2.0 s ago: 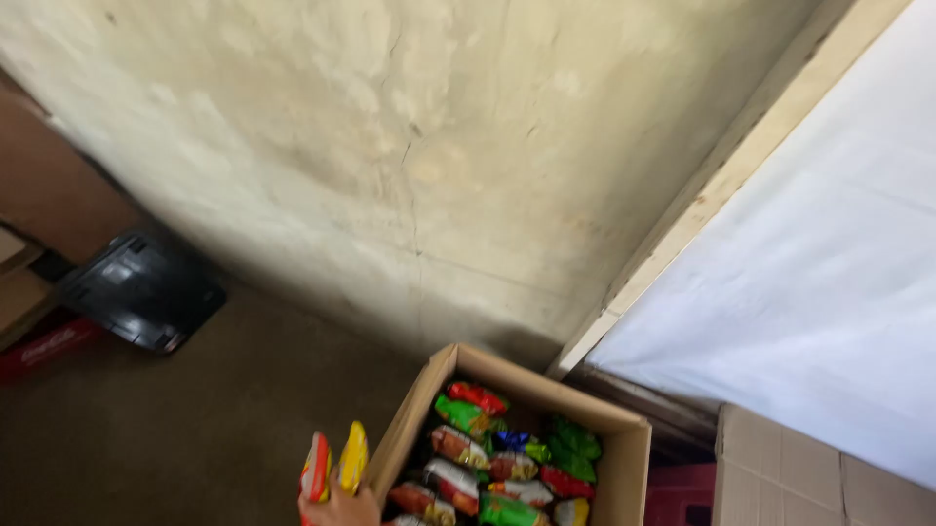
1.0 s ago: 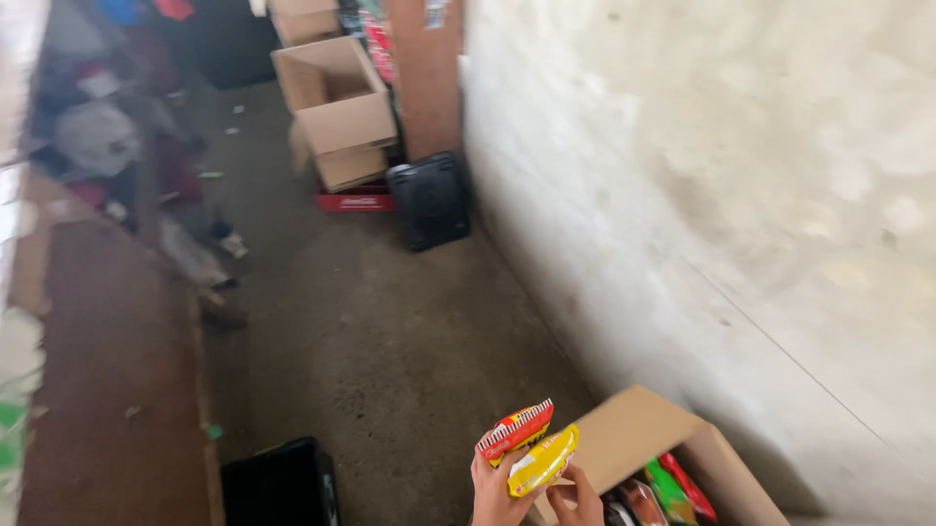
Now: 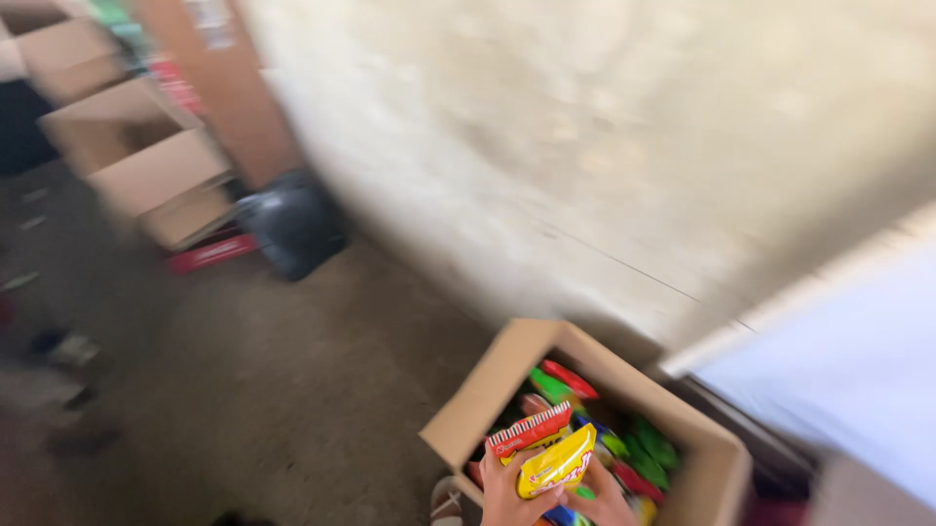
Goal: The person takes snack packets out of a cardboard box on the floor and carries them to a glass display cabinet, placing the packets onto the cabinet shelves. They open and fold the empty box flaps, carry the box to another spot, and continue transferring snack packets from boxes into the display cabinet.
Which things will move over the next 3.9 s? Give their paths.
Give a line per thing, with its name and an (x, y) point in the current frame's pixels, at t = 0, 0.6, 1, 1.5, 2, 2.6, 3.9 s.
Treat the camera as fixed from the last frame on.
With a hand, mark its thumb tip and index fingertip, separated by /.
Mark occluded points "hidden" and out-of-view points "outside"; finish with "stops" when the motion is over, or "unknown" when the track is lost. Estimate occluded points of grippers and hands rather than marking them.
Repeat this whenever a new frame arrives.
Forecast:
yellow Cheez-It packet: (556, 462) outside (687, 500) (680, 421) (652, 441) (663, 460) (663, 460)
red-orange snack packet with striped edge: (528, 432) (713, 482) (725, 452) (742, 425) (715, 437) (724, 375) (716, 396)
open cardboard snack box: (588, 438) (588, 438) (588, 438) (630, 444) (644, 453) (649, 452) (682, 446)
left hand: (559, 494)/(543, 451) outside/(705, 510) (668, 496)/(640, 444) outside/(620, 490) outside/(619, 521) outside/(627, 524) (677, 410)/(674, 376)
right hand: (559, 499)/(566, 446) outside (690, 516)/(694, 492) (695, 444)/(707, 423) (650, 456)/(665, 439) (731, 417)/(709, 388) (691, 409)/(695, 401)

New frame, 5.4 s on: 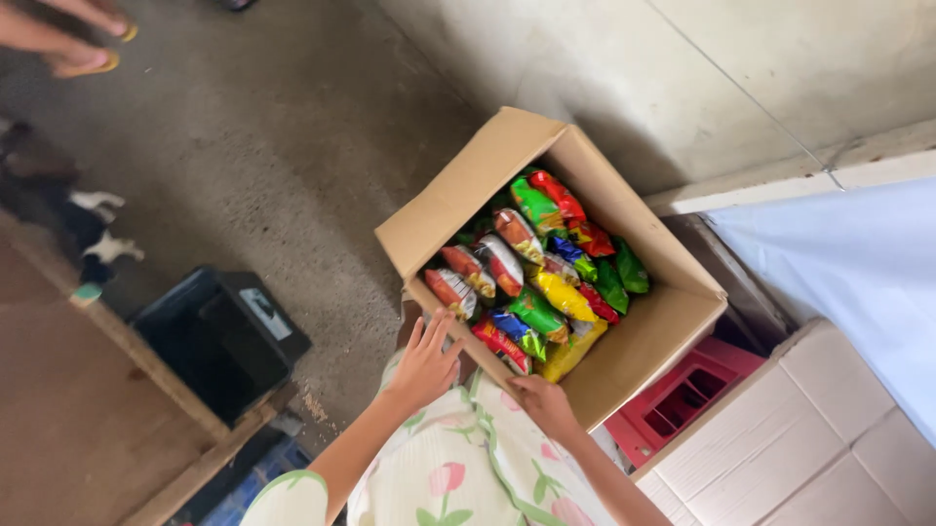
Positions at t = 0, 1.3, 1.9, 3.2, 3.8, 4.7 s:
open cardboard snack box: (553, 278) (338, 390) (158, 507) stops
left hand: (455, 363)/(459, 339) outside outside outside outside outside
right hand: (525, 396)/(514, 384) (352, 325)/(354, 310) (259, 459)/(245, 452) outside outside outside

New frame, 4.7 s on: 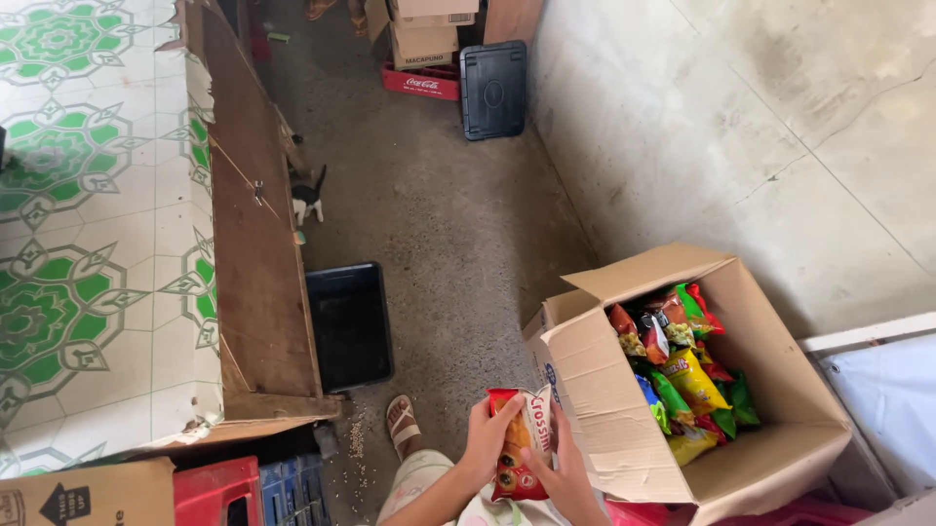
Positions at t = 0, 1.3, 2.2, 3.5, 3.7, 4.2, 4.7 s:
red and white Crossini packet: (521, 443) (561, 464) (702, 463) (817, 348) (782, 329) (799, 304) (799, 304)
bright red snack packet: (703, 308) (703, 308) (703, 308) (703, 308) (703, 308) (762, 267) (743, 249)
left hand: (517, 397)/(520, 403) (550, 415)/(553, 421) (650, 441)/(640, 440) (650, 385)/(665, 380) (649, 367)/(674, 373) (634, 354)/(657, 350) (648, 362)/(663, 354)
right hand: (522, 450)/(550, 401) (540, 468)/(554, 434) (600, 452)/(616, 448) (768, 414)/(788, 399) (742, 400)/(746, 371) (725, 314)/(734, 311) (685, 306)/(711, 296)

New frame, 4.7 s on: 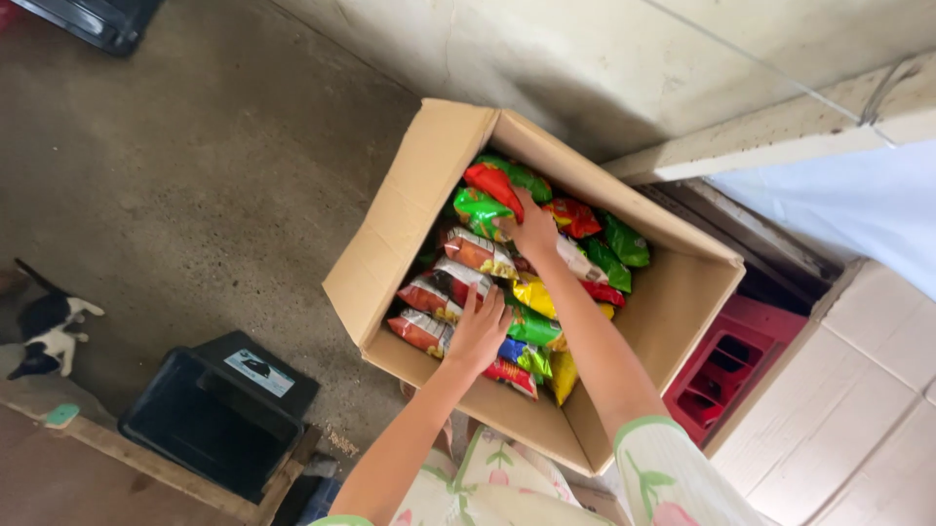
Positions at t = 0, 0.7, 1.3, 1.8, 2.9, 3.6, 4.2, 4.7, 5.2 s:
red and white Crossini packet: (576, 260) (576, 260) (576, 260) (576, 260) (540, 260) (517, 281) (517, 281) (517, 281) hidden
bright red snack packet: (494, 188) (562, 235) (562, 235) (562, 235) (562, 235) (562, 235) (562, 235) (562, 235) hidden
left hand: (494, 332)/(504, 307) (486, 368)/(493, 347) (480, 458)/(490, 442) (481, 461)/(491, 443) (485, 475)/(488, 455) (427, 509)/(424, 490) outside outside outside
right hand: (496, 221)/(517, 184) (559, 368)/(581, 340) (506, 415)/(510, 386) (562, 287)/(566, 271) (545, 271)/(534, 251) (471, 403)/(465, 389) outside outside outside

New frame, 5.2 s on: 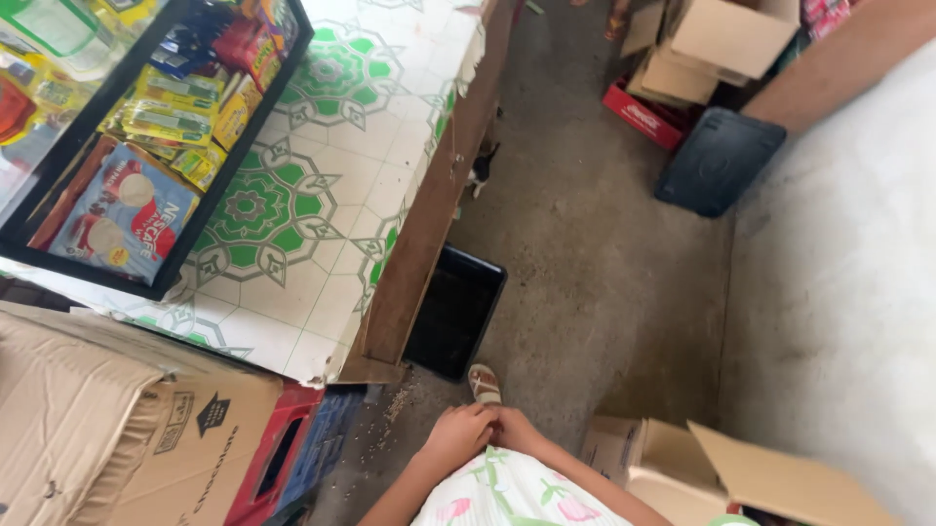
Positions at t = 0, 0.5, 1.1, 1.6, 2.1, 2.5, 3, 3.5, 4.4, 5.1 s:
bundle of Nescafe and other coffee sachets: (124, 212) (124, 212) (124, 212) (124, 212) (136, 260) (144, 257) (168, 251) (189, 227) (391, 355) (691, 503)
left hand: (490, 429)/(492, 418) (524, 358)/(527, 346) (422, 320)/(422, 308) (362, 345)/(360, 332) (345, 366)/(342, 355) (350, 365)/(349, 355) (342, 367)/(340, 356) (338, 363)/(333, 351) (361, 355)/(363, 333) (692, 481)/(695, 435)
right hand: (486, 429)/(482, 414) (537, 355)/(530, 347) (445, 294)/(440, 295) (212, 263)/(167, 246) (131, 235)/(67, 241) (163, 249)/(97, 247) (176, 225)/(151, 226) (178, 218)/(165, 207) (408, 354)/(414, 321) outside/(713, 522)

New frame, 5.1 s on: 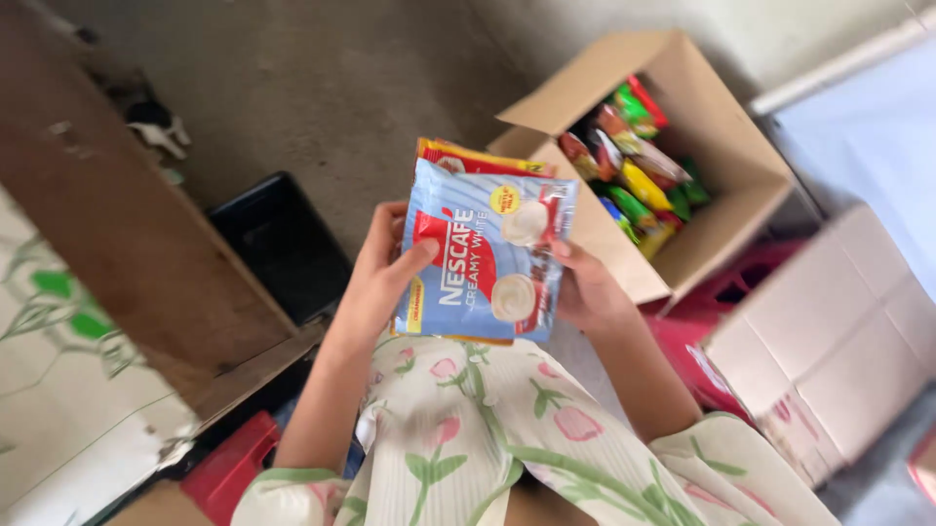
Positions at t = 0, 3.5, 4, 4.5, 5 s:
bundle of Nescafe and other coffee sachets: (483, 248) (456, 290) (441, 290) (432, 289) (450, 297)
open cardboard snack box: (643, 168) (657, 168) (640, 164) (637, 165) (622, 156)
left hand: (437, 241)/(427, 204) (426, 290)/(441, 265) (414, 287)/(428, 258) (421, 281)/(444, 268) (436, 290)/(461, 280)
right hand: (545, 249)/(521, 240) (694, 274)/(691, 268) (675, 228)/(676, 228) (614, 292)/(611, 281) (668, 250)/(684, 227)

